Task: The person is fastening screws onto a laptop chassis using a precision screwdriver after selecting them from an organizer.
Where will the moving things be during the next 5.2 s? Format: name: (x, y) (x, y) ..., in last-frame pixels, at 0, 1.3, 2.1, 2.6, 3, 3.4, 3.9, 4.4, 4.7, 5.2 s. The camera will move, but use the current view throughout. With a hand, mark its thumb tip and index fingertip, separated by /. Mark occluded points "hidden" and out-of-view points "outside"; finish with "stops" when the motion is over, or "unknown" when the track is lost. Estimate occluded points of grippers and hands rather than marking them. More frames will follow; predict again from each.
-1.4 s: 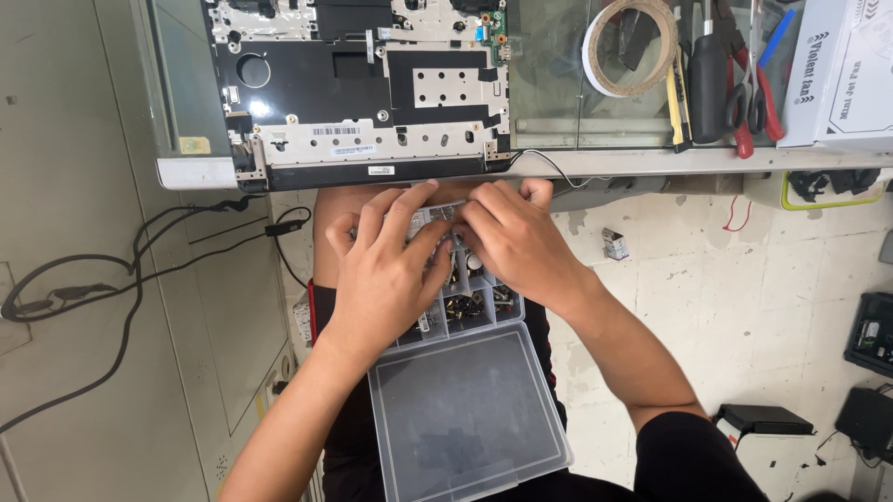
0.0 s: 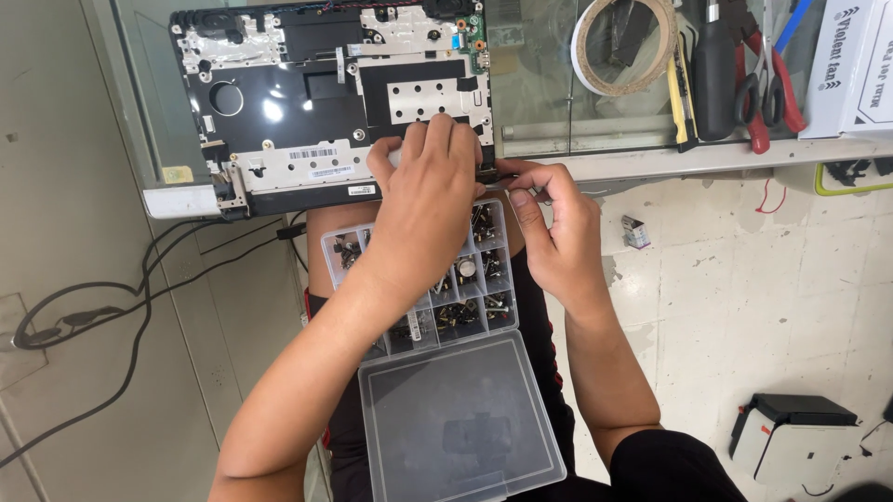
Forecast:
black precision screwdriver with yellow cap: hidden outside outside outside (532, 56) (536, 123) (527, 131) (528, 137) (525, 136) (518, 161)
tiny metal screw: hidden hidden (447, 182) (396, 160) (414, 110) (434, 137) (434, 143) (440, 147) (436, 146) (470, 169)
left hand: (466, 191)/(463, 172) (439, 188)/(436, 163) (441, 185)/(437, 185) (382, 164)/(390, 164) (402, 112)/(404, 107) (423, 138)/(426, 134) (419, 145)/(422, 141) (425, 148)/(425, 146) (427, 147)/(425, 134) (405, 195)/(420, 172)
right hand: (516, 185)/(513, 187) (489, 157)/(485, 159) (608, 107)/(604, 86) outside (554, 54)/(551, 48) (569, 116)/(566, 106) (561, 126)/(557, 119) (559, 123)/(558, 127) (556, 124)/(555, 123) (548, 151)/(548, 155)

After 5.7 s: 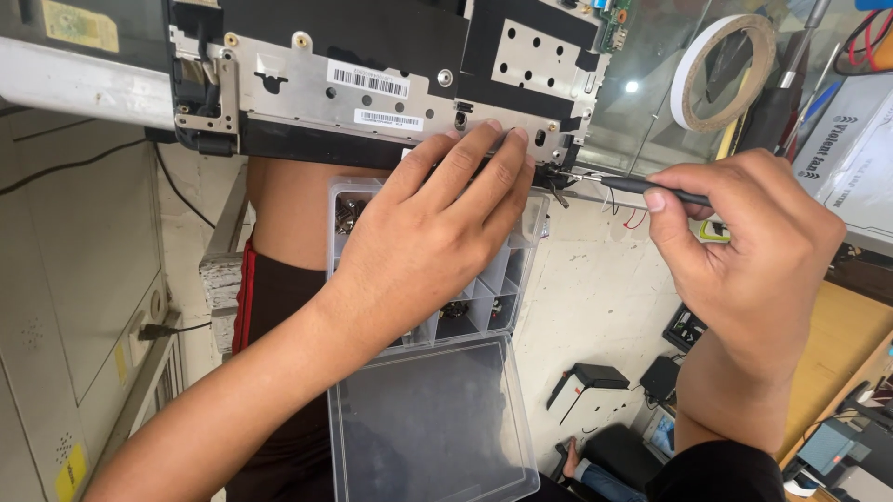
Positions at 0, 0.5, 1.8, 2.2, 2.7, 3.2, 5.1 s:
black precision screwdriver with yellow cap: (635, 184) (630, 186) (717, 223) (718, 231) (714, 241) (719, 250) (761, 156)
tiny metal screw: (560, 173) hidden (606, 199) (628, 211) (627, 220) (635, 228) hidden
left hand: (494, 181)/(524, 153) (497, 178)/(521, 156) (602, 198)/(605, 185) (614, 220)/(620, 210) (613, 228)/(616, 220) (621, 231)/(625, 223) outside
right hand: (664, 178)/(660, 183) (660, 176)/(658, 191) (714, 220)/(707, 206) (721, 229)/(711, 217) (719, 239)/(708, 224) (722, 244)/(710, 232) (731, 171)/(730, 160)

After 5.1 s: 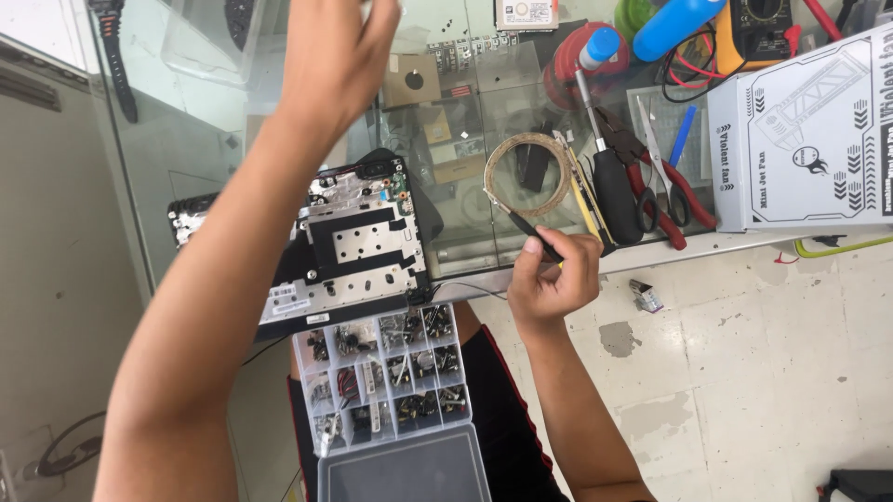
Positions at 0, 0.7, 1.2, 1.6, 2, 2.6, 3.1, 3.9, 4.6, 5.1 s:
black precision screwdriver with yellow cap: (525, 226) (509, 314) (430, 365) (409, 360) (404, 364) (406, 359) (407, 352) (404, 293) stops
tiny metal screw: hidden hidden (341, 354) (345, 349) (339, 353) (345, 349) (346, 344) (375, 294) (371, 292) hidden
left hand: outside/(375, 8) (295, 334)/(296, 332) (328, 350)/(329, 342) (335, 349)/(344, 342) (330, 352)/(338, 348) (334, 354)/(340, 344) (337, 349)/(344, 333) (355, 338)/(362, 307) (344, 333)/(353, 303) (326, 321)/(335, 297)
right hand: (535, 238)/(540, 228) (511, 324)/(518, 309) (431, 371)/(446, 357) (414, 368)/(427, 359) (411, 370)/(425, 363) (413, 365)/(424, 360) (412, 357)/(427, 350) (414, 289)/(407, 291) (406, 287)/(396, 289) (408, 287)/(396, 292)

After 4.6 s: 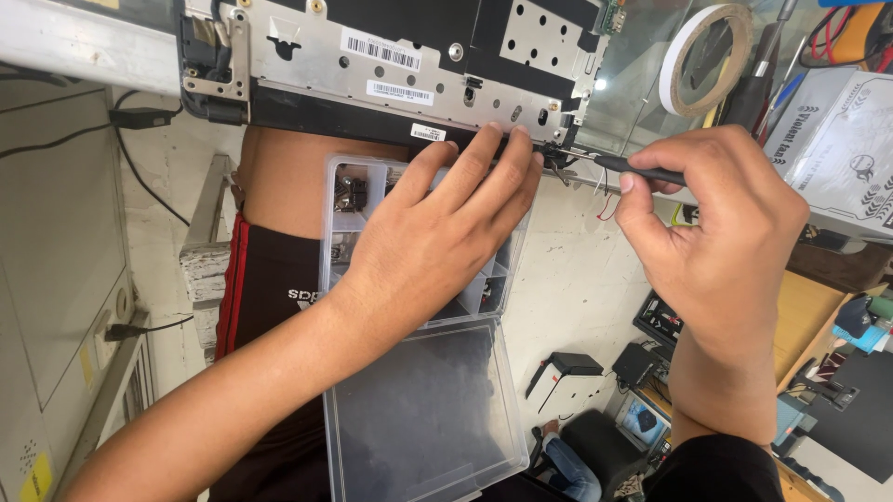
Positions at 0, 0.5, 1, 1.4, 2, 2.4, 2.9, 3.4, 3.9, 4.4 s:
black precision screwdriver with yellow cap: (624, 165) (617, 165) (615, 167) (619, 163) (615, 167) (614, 167) (612, 167) (610, 168) (602, 170) (609, 174)
left hand: (497, 194)/(532, 155) (498, 169)/(523, 136) (502, 168)/(518, 143) (503, 168)/(519, 140) (499, 170)/(522, 143) (497, 169)/(522, 136) (494, 168)/(526, 134) (494, 165)/(519, 140) stops
right hand: (643, 165)/(640, 165) (640, 166)/(631, 168) (641, 164)/(636, 168) (627, 152)/(642, 167) (609, 169)/(630, 170) (603, 167)/(629, 164) (606, 167)/(637, 182) (601, 167)/(631, 180) (591, 158)/(661, 214) (621, 172)/(636, 185)

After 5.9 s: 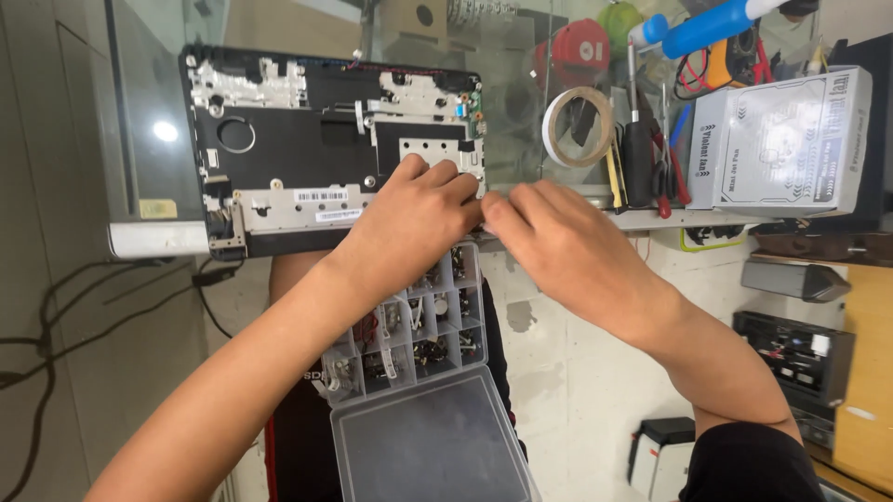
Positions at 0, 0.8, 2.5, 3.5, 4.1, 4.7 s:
black precision screwdriver with yellow cap: hidden (590, 190) (576, 197) (544, 243) (516, 258) (513, 257)
tiny metal screw: hidden hidden hidden (463, 212) (458, 243) (455, 242)
left hand: (434, 209)/(455, 223) (478, 141)/(465, 142) unknown
right hand: (509, 221)/(496, 209) (610, 178)/(612, 172) (594, 203)/(600, 201) (548, 247)/(554, 240) (520, 265)/(527, 256) (518, 262)/(528, 256)

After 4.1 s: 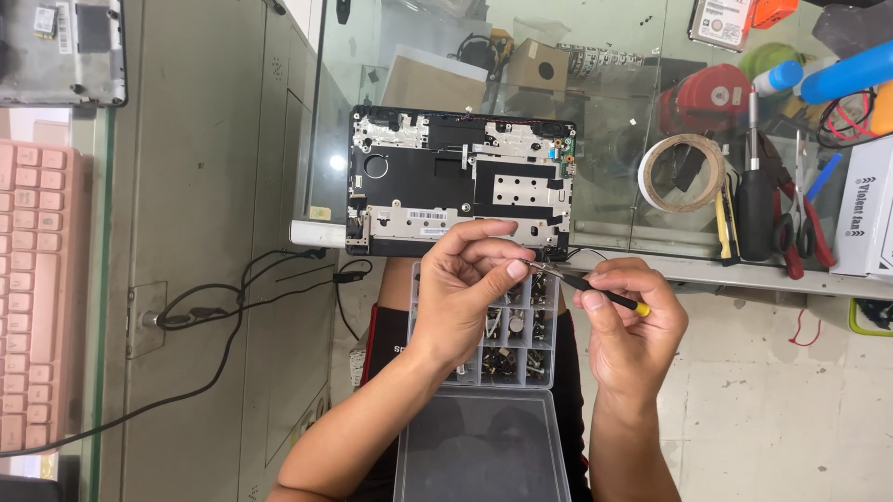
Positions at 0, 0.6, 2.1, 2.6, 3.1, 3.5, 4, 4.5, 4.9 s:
black precision screwdriver with yellow cap: (586, 286) (585, 285) hidden hidden hidden (659, 277) (587, 272) (582, 269) (563, 269)
left hand: (523, 266)/(508, 225) (525, 268)/(497, 202) (525, 261)/(521, 236) (528, 256)/(531, 238) (515, 295)/(516, 274) (509, 288)/(530, 275) (510, 275)/(523, 259) (502, 273)/(511, 271) (501, 270)/(506, 269)

